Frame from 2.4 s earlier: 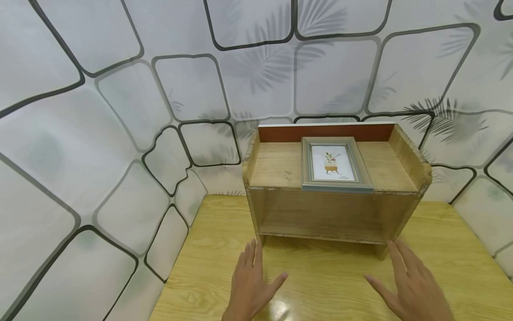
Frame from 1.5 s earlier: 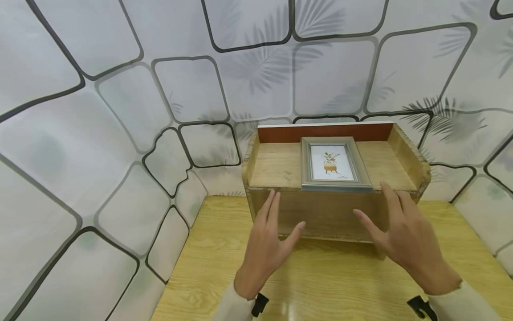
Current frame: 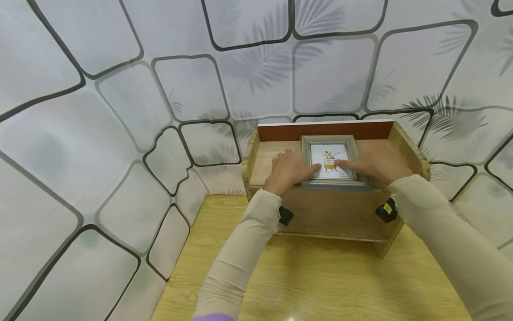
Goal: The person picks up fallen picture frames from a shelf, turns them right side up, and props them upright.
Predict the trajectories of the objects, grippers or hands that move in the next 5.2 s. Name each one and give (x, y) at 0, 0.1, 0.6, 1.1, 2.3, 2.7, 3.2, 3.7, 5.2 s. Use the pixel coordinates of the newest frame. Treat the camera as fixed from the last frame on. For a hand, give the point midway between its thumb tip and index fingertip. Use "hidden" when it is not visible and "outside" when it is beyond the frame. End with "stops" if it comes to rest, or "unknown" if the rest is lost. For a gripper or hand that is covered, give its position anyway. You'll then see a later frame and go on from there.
silver-gray picture frame with plant print: (332, 161) (331, 161) (332, 162) (332, 157) (334, 126) (337, 126) stops
left hand: (310, 170) (310, 171) (310, 170) (311, 169) (309, 134) stops
right hand: (344, 163) (344, 162) (344, 161) (348, 160) (355, 122) (357, 124) (359, 123) (361, 94) (314, 97)

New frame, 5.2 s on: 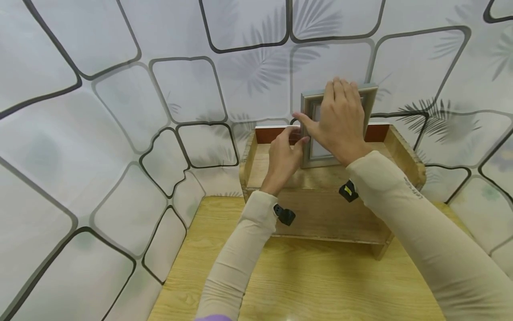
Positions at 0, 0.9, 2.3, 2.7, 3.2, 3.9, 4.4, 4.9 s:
left hand: (305, 134) (306, 135) (309, 139) (309, 139) (311, 140) (316, 142) (320, 141) (324, 142)
right hand: (312, 99) (312, 102) (315, 103) (316, 103) (315, 102) (318, 103) (321, 102) (324, 104)

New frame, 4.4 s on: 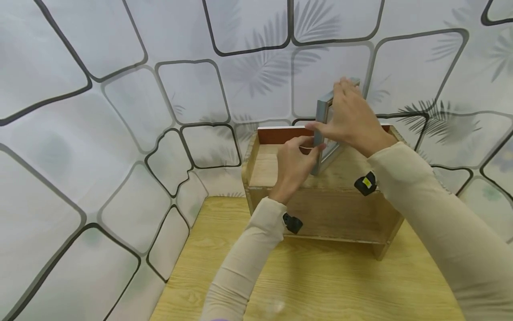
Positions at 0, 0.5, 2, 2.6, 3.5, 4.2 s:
left hand: (321, 141) (324, 142) (327, 157) (331, 159) (314, 159) (299, 157)
right hand: (322, 103) (324, 105) (334, 106) (336, 105) (325, 107) (309, 110)

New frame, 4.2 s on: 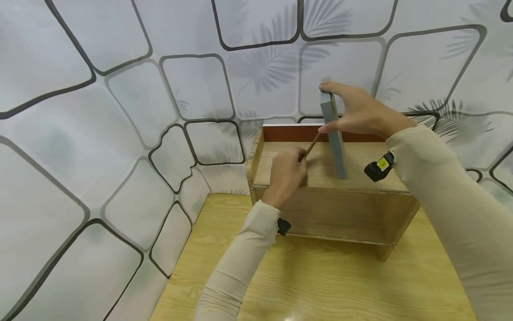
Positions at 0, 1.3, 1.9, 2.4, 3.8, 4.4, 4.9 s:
left hand: (305, 156) (303, 155) (330, 142) (332, 143) (328, 142) (323, 138) (319, 135)
right hand: (318, 107) (309, 108) (318, 89) (318, 87) (324, 87) (330, 86) (340, 82)

